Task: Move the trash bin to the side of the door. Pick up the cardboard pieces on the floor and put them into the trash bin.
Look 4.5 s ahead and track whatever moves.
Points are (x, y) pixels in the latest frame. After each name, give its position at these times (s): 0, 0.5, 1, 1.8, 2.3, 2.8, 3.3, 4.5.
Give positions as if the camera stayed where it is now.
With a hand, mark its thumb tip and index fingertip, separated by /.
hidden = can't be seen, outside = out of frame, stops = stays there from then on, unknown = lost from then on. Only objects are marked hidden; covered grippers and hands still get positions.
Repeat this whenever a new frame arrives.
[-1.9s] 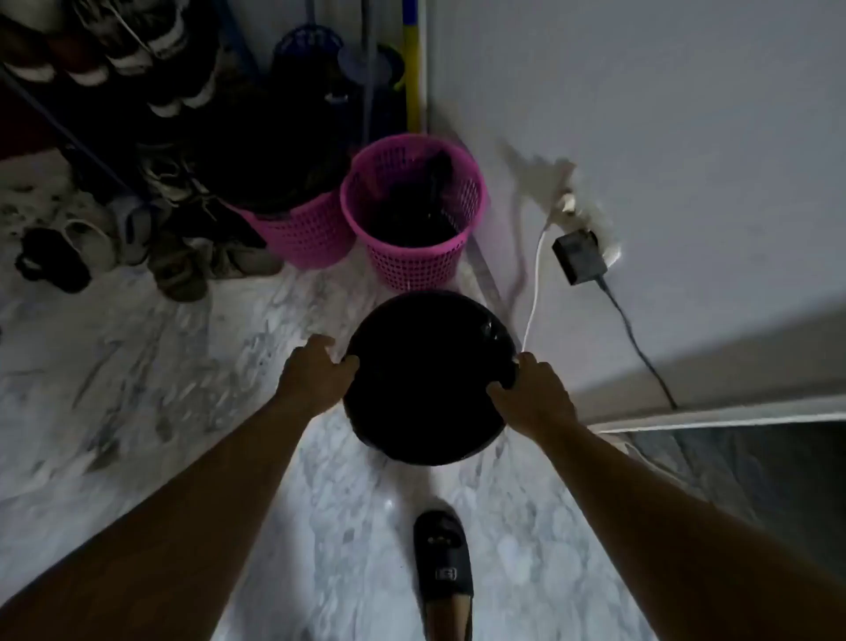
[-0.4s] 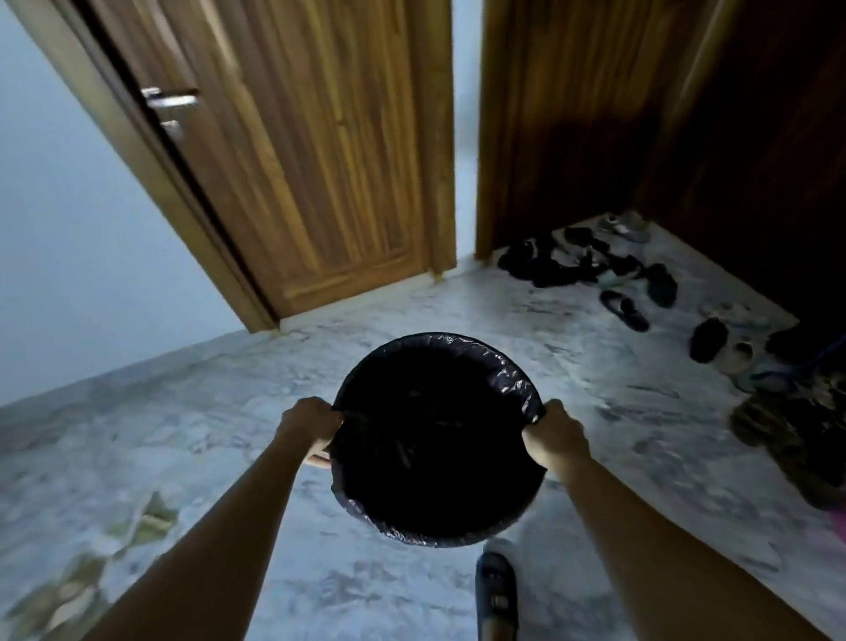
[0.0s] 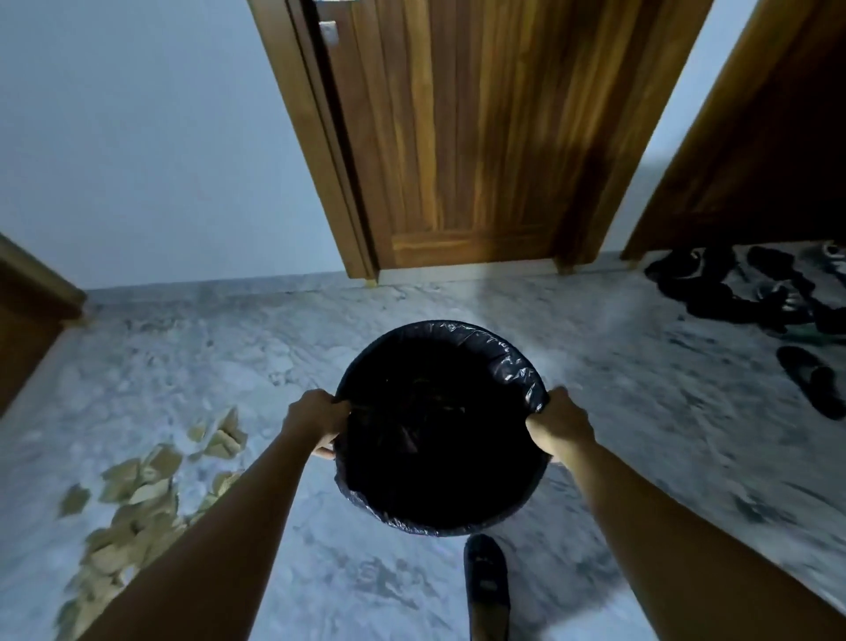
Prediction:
pink trash bin with black liner: (440, 427) (396, 376) (400, 392) (402, 381) (402, 381) hidden hidden hidden
bunch of torn cardboard pieces: hidden hidden hidden hidden outside outside hidden (244, 630)
left hand: (348, 406)/(347, 419) (337, 359)/(334, 367) (359, 374)/(351, 381) (152, 448)/(126, 449) outside outside outside outside
right hand: (532, 417)/(545, 407) (443, 361)/(455, 361) (433, 385)/(451, 380) (226, 423)/(230, 385) outside outside outside (234, 640)/(227, 637)

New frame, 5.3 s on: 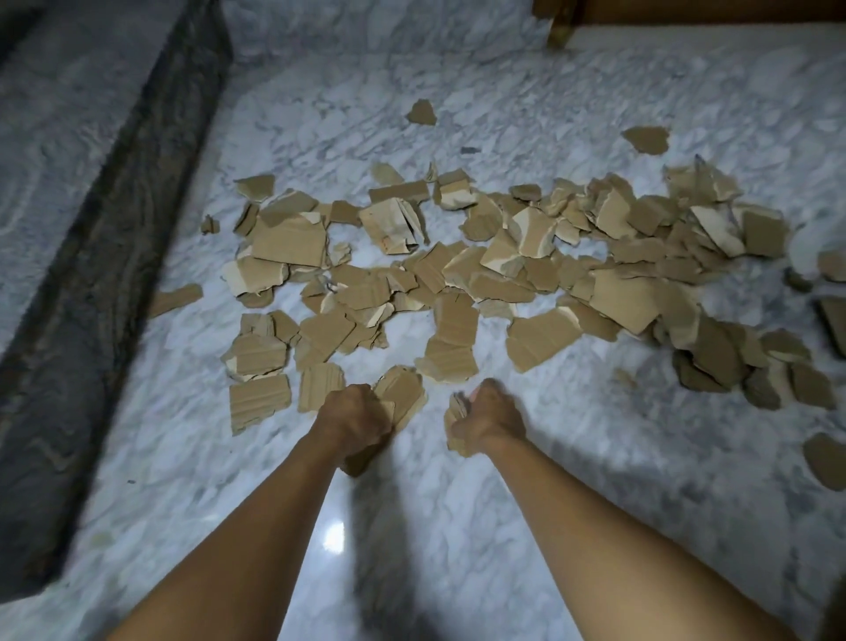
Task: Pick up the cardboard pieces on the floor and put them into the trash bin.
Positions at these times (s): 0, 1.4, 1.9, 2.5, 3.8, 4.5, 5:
bunch of torn cardboard pieces: (387, 407) (351, 395) (352, 393) (372, 395) (470, 376) (721, 362) outside
bunch of torn cardboard pieces: (460, 423) (456, 356) (447, 372) (490, 332) (602, 373) (779, 441) outside
left hand: (382, 420)/(370, 412) (343, 390)/(344, 367) (343, 405)/(350, 378) (360, 415)/(354, 405) (469, 390)/(458, 365) (713, 352)/(679, 345) (811, 336)/(794, 328)
right hand: (451, 428)/(477, 403) (459, 363)/(466, 354) (443, 370)/(453, 359) (471, 333)/(487, 303) (606, 375)/(631, 358) (784, 430)/(813, 416) outside

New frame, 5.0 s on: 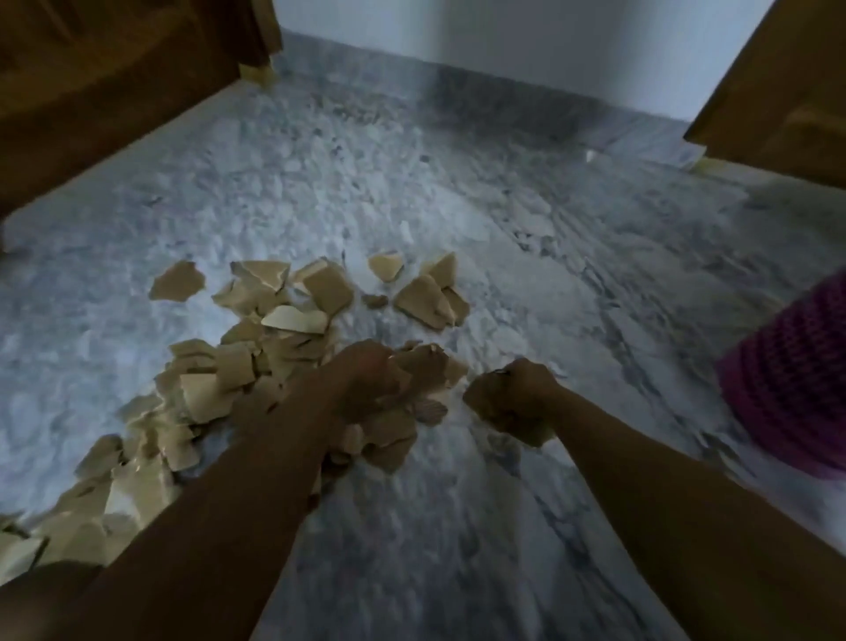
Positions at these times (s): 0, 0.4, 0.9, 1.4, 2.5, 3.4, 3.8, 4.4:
bunch of torn cardboard pieces: (416, 374) (456, 384) (414, 322) (357, 397) (396, 422) (415, 465) (411, 462) (408, 465)
bunch of torn cardboard pieces: (502, 403) (497, 415) (493, 395) (440, 396) (424, 362) (422, 373) (454, 356) (426, 387)
left hand: (401, 385)/(392, 378) (452, 386)/(451, 363) (419, 343)/(401, 323) (365, 399)/(354, 401) (392, 426)/(387, 391) (401, 473)/(412, 433) (402, 472)/(398, 424) (400, 464)/(389, 439)
right hand: (502, 402)/(505, 390) (485, 406)/(497, 391) (474, 394)/(497, 382) (426, 381)/(447, 363) (411, 367)/(427, 362) (411, 386)/(428, 369) (437, 361)/(452, 338) (417, 399)/(426, 375)

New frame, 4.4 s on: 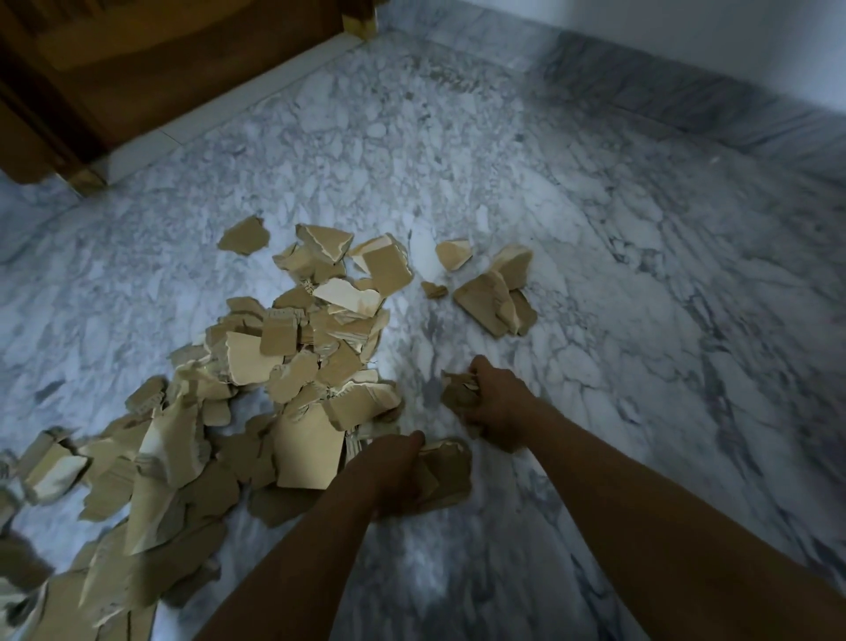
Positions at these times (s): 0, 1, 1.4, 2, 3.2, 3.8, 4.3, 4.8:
bunch of torn cardboard pieces: (434, 476) (483, 341) (440, 375) (429, 385) outside outside hidden hidden
bunch of torn cardboard pieces: (469, 400) (572, 375) (562, 341) (512, 373) outside hidden hidden hidden
bunch of torn cardboard pieces: hidden hidden hidden hidden hidden hidden (449, 251) (443, 283)
bunch of torn cardboard pieces: hidden (522, 277) (522, 277) (522, 277) (522, 277) (522, 277) (522, 277) (508, 288)
left hand: (424, 479)/(418, 447) (486, 348)/(490, 311) (449, 394)/(434, 334) (446, 378)/(430, 379) unknown
right hand: (457, 412)/(472, 387) (581, 390)/(589, 372) (543, 332)/(564, 329) (492, 358)/(523, 333) outside outside (540, 209)/(547, 203) (494, 292)/(537, 284)

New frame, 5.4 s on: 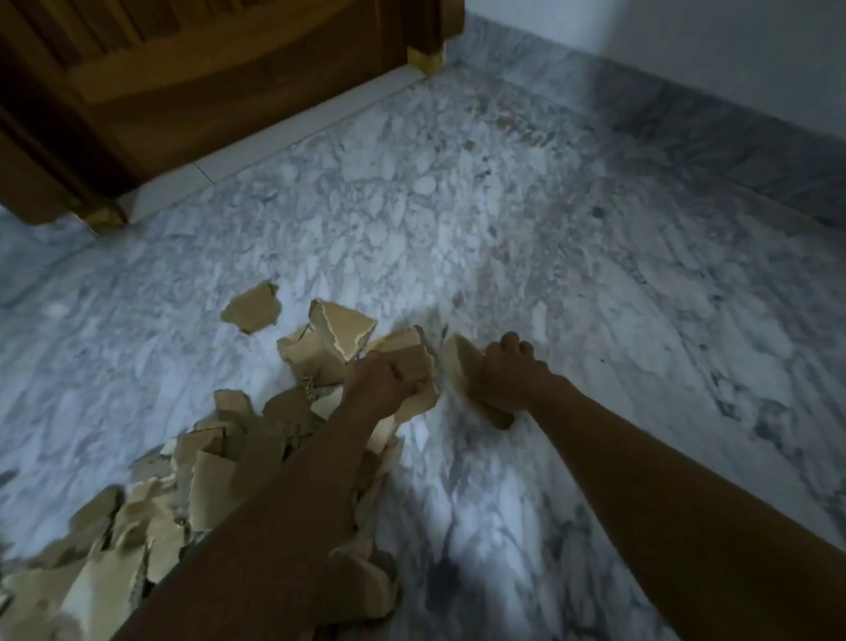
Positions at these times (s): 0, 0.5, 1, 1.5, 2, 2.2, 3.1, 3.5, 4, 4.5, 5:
bunch of torn cardboard pieces: (406, 370) (409, 362) (328, 335) (351, 328) (266, 308) (268, 307) (242, 355) (337, 351) (307, 335) (283, 349) (319, 358)
bunch of torn cardboard pieces: (472, 378) (503, 438) (392, 354) (420, 377) (393, 341) (392, 344) (337, 358) (426, 341) (403, 303) (351, 348) (455, 363)
left hand: (416, 386)/(402, 390) (429, 388)/(402, 369) (331, 353)/(322, 347) (353, 335)/(345, 306) (273, 321)/(256, 303) (277, 326)/(255, 289) (247, 365)/(241, 353) (337, 368)/(333, 346) (313, 352)/(296, 324) (290, 366)/(273, 359) (319, 375)/(308, 361)
right hand: (472, 387)/(488, 352) (503, 440)/(519, 411) (396, 358)/(401, 347) (416, 392)/(428, 344) (412, 333)/(409, 319) (411, 332)/(408, 322) (345, 366)/(345, 343) (446, 340)/(446, 328) (401, 314)/(405, 306) (355, 354)/(370, 329) (448, 361)/(465, 347)

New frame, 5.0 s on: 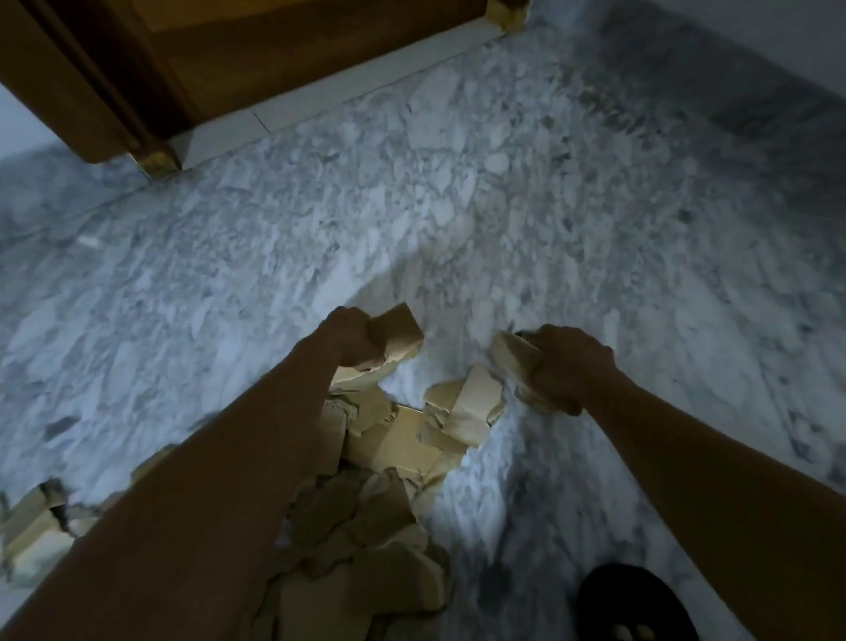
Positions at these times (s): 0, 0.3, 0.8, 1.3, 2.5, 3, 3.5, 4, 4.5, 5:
bunch of torn cardboard pieces: (383, 344) (397, 344) (395, 345) (437, 370) (336, 460) (380, 596) (419, 595) outside outside (411, 553)
bunch of torn cardboard pieces: (526, 369) (514, 338) (468, 408) (571, 406) (430, 436) (462, 414) (488, 421) (375, 542) (408, 455) (500, 475)
left hand: (384, 362)/(371, 345) (387, 364)/(377, 336) (383, 361)/(375, 339) (443, 390)/(443, 361) (337, 467)/(320, 419) (364, 633)/(370, 591) (418, 617)/(407, 571) outside/(237, 632) outside (412, 581)/(397, 544)
right hand: (520, 366)/(536, 351) (511, 359)/(537, 333) (496, 411)/(478, 388) (585, 413)/(586, 395) (427, 433)/(432, 405) (469, 420)/(466, 387) (487, 449)/(499, 400) (382, 552)/(382, 520) (408, 504)/(422, 421) (487, 491)/(521, 472)

